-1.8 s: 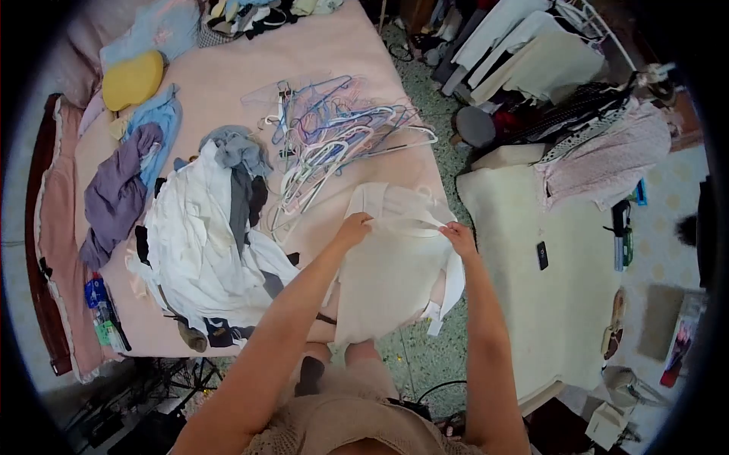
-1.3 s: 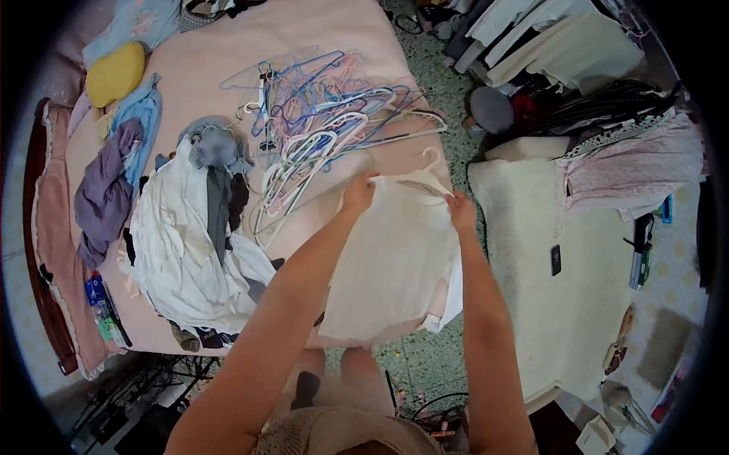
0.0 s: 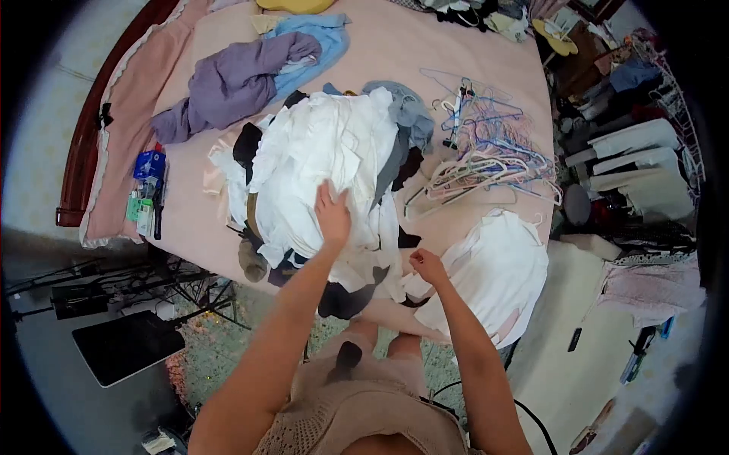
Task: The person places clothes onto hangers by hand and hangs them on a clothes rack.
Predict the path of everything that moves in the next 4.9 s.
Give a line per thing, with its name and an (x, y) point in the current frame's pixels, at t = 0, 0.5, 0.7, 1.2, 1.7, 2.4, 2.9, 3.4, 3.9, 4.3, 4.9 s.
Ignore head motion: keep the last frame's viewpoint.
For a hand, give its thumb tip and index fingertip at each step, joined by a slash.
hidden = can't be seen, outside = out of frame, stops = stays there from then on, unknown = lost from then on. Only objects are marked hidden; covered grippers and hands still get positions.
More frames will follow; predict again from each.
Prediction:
white short-sleeved top: (336, 182) (346, 197) (345, 218) (381, 209) (436, 212) (506, 251) (521, 271) (478, 246) (507, 242) (488, 230) (435, 265)
left hand: (344, 208)/(344, 190) (366, 218)/(371, 215) (382, 280)/(387, 279) (361, 166)/(384, 174) (430, 179)/(469, 183) (437, 191)/(439, 176) (542, 284)/(558, 271) (550, 300)/(574, 260) (494, 153)/(482, 145) (471, 131)/(473, 119) (422, 220)/(424, 231)
right hand: (410, 259)/(413, 257) (380, 221)/(379, 224) (363, 205)/(363, 202) (344, 296)/(334, 290) (481, 232)/(459, 216) (606, 297)/(595, 266) (599, 290)/(583, 273) (513, 281)/(531, 270) (585, 287)/(588, 277) (599, 295)/(600, 285) (484, 277)/(483, 282)

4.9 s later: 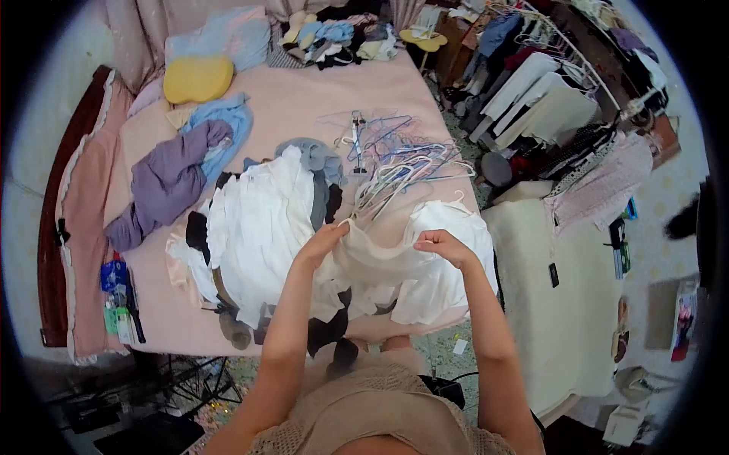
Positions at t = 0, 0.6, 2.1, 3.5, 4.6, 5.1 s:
white short-sleeved top: (382, 264) (370, 245) (371, 259) (366, 252) (372, 245) (389, 234)
pale green hanger: hidden (376, 205) (411, 201) (444, 153) (402, 200) (442, 184)
left hand: (349, 226)/(355, 235) (373, 230)/(376, 237) (341, 216)/(347, 221) (378, 183)/(375, 188) (347, 189)/(334, 203) (317, 188)/(317, 187)
right hand: (417, 247)/(418, 251) (388, 200)/(392, 198) (450, 179)/(455, 191) (389, 280)/(400, 261) (459, 211)/(467, 189) (481, 197)/(484, 194)

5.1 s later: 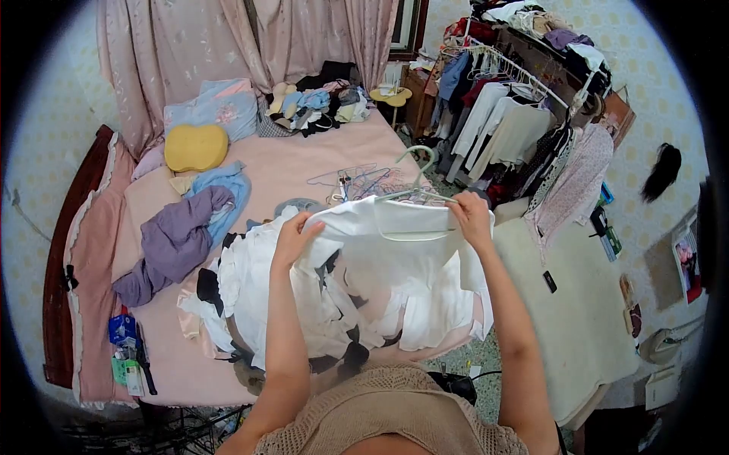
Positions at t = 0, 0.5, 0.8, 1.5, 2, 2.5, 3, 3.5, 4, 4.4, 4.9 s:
white short-sleeved top: (382, 250) (382, 247) (384, 248) (387, 254) (385, 257) (388, 250) (387, 257) (393, 260) (436, 298) (446, 289) (443, 283)
pale green hanger: (416, 205) (427, 202) (420, 199) (398, 201) (399, 213) (401, 215) (397, 220) (408, 224) (461, 268) (452, 257) (444, 247)
left hand: (320, 221)/(319, 222) (296, 213)/(296, 212) (310, 205)/(307, 200) (348, 208)/(341, 204) (354, 221)/(349, 217) (354, 223)/(348, 218) (353, 222)/(348, 217) (364, 220)/(364, 217) (422, 275)/(408, 283) (422, 265)/(418, 264) (434, 253)/(433, 250)
right hand: (448, 207)/(450, 205) (464, 204)/(465, 203) (459, 202)/(461, 203) (452, 206)/(466, 194) (461, 204)/(463, 199) (461, 201)/(463, 198) (431, 219)/(432, 210) (434, 224)/(432, 219) (484, 268)/(480, 273) (468, 259)/(469, 262) (455, 249)/(456, 248)

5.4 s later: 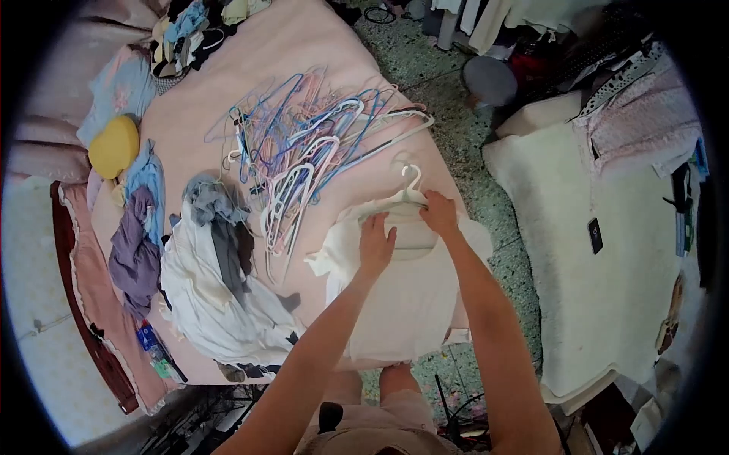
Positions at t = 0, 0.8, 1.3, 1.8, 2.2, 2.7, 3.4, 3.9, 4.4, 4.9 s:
white short-sleeved top: (399, 279) (391, 386) outside outside (617, 442) (674, 367) hidden hidden hidden hidden
pale green hanger: (407, 214) (438, 349) outside outside hidden hidden hidden hidden hidden hidden
left hand: (395, 228)/(390, 216) (471, 377)/(478, 359) outside unknown
right hand: (424, 210)/(426, 199) (440, 359)/(440, 336) outside outside unknown

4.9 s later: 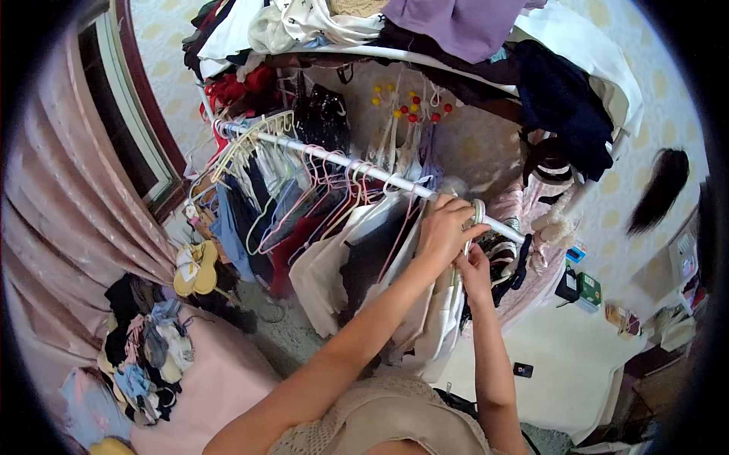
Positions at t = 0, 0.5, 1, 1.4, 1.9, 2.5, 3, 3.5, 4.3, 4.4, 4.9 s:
white long-sleeved top on white hanger: (442, 313) (428, 307) (411, 297) (409, 294) (420, 291) (385, 265) (385, 264) (390, 266) (380, 260) stops
white short-sleeved top: (427, 307) (414, 293) (397, 288) (386, 288) (383, 271) (361, 272) (353, 260) (356, 262) (347, 253) stops
pale green hanger: (459, 245) (461, 248) (441, 236) (435, 231) (394, 234) (389, 233) (384, 232) (385, 225) (387, 215) stops
white top on beige hanger: (453, 313) (440, 312) (420, 306) (416, 302) (426, 304) (420, 294) (404, 281) (407, 269) (396, 273) stops
cream sweater on pink hanger: (399, 284) (399, 285) (377, 263) (340, 273) (337, 267) (329, 269) (320, 267) (327, 271) stops
white and navy top on hanger: (367, 262) (353, 260) (330, 244) (329, 242) (336, 238) (326, 240) (317, 241) (316, 248) (304, 249) (303, 249) (309, 255)
white shirt on hanger: (319, 273) (319, 273) (307, 254) (302, 256) (304, 255) (300, 257) (294, 256) (293, 262) (281, 258) (280, 255) (286, 262)
left hand: (485, 230)/(474, 215) (422, 206)/(427, 187) (396, 187)/(402, 173) (449, 220)/(453, 194) (426, 201)/(430, 188) (424, 204)/(432, 182) (420, 198)/(434, 188) (409, 196)/(407, 172) (358, 174)/(338, 157) (354, 176)/(331, 159) (361, 180)/(342, 159)
right hand: (457, 252)/(459, 248) (455, 257)/(455, 256) (433, 244)/(434, 247) (437, 237)/(433, 250) (451, 238)/(437, 245) (458, 248)/(455, 248) (446, 235)/(452, 230) (420, 203)/(437, 185) (425, 203)/(442, 193) stops

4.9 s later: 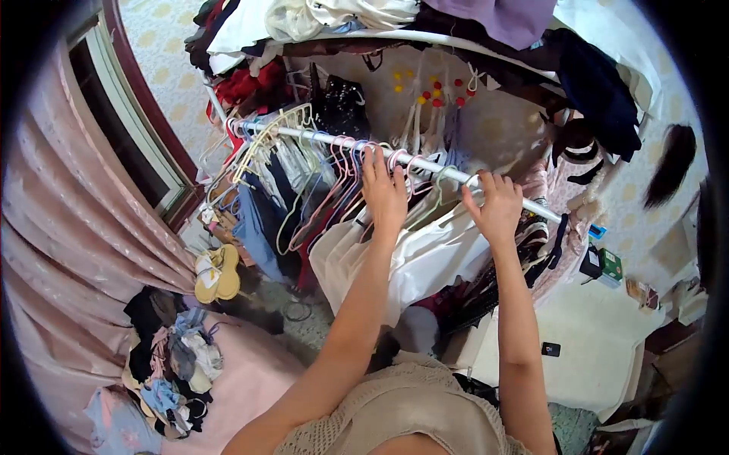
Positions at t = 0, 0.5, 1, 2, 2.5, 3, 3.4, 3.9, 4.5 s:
white long-sleeved top on white hanger: (427, 250) (427, 250) (427, 250) (427, 250) (427, 250) (427, 250) (427, 250) (427, 250) (448, 238)
white short-sleeved top: (408, 245) (408, 245) (408, 245) (408, 245) (408, 245) (408, 245) (408, 245) (408, 245) (427, 252)
white top on beige hanger: (447, 259) (447, 260) (448, 260) (445, 265) (445, 265) (443, 262) (444, 263) (442, 265) (464, 253)
cream sweater on pink hanger: (370, 267) (378, 256) (378, 256) (378, 256) (378, 256) (378, 256) (378, 251) (349, 256) (365, 259)
white and navy top on hanger: (351, 250) (348, 247) (348, 247) (361, 246) (370, 221) (371, 220) (349, 237) stops
left hand: (400, 168)/(378, 147) (378, 160)/(359, 150) (375, 169)/(370, 169) (400, 184)/(400, 176) (377, 191)/(379, 181) (378, 178)/(375, 170) (416, 180)/(422, 175) (388, 171)/(386, 166) (463, 186)/(467, 170)

